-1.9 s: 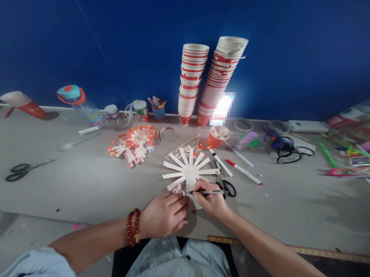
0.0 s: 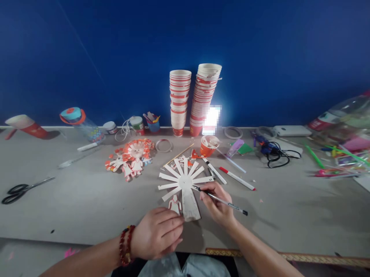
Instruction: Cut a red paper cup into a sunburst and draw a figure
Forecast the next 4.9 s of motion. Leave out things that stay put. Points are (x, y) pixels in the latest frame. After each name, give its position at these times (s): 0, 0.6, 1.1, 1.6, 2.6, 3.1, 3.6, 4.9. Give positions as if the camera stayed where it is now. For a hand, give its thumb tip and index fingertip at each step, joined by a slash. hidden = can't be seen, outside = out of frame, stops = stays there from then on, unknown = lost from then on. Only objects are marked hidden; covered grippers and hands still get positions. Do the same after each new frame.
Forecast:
white paper cup sunburst cutout: (186, 184) (186, 185) (186, 186) (186, 184) (183, 182) (185, 182) (184, 182) (180, 200)
black pen: (221, 201) (227, 191) (208, 188) (213, 189) (226, 196) (235, 194) (239, 188) (226, 208)
left hand: (178, 238)/(186, 230) (167, 177)/(167, 180) (167, 174)/(166, 169) (165, 174)/(167, 168) (163, 173)/(166, 168) (164, 172)/(166, 168) (162, 170)/(165, 168) (181, 197)/(188, 189)
right hand: (203, 193)/(202, 191) (211, 180)/(206, 174) (200, 183)/(197, 178) (204, 179)/(198, 174) (213, 183)/(206, 175) (238, 184)/(225, 178) (236, 178)/(229, 173) (202, 190)/(194, 189)

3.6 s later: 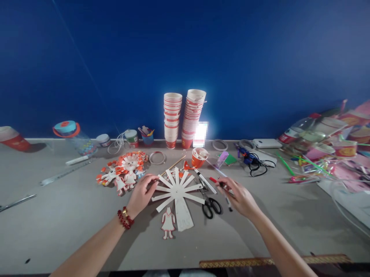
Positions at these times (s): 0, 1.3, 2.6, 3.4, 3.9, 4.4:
black pen: (226, 196) (216, 214) (167, 162) (162, 164) stops
white marker with red end: (223, 186) (223, 186) (224, 188) (206, 196) (218, 199) (202, 200)
red marker cap: (213, 180) (213, 180) (214, 181) (182, 188) (176, 209) (167, 200)
left hand: (156, 182)/(159, 180) (175, 208)/(181, 200) (160, 169)/(160, 169) (186, 190)/(181, 189) (181, 214)/(171, 216) (171, 204)/(170, 205)
right hand: (224, 187)/(218, 183) (194, 199)/(187, 199) (213, 187)/(211, 183) (200, 194)/(199, 192) (204, 192)/(208, 204) (187, 197)/(186, 196)

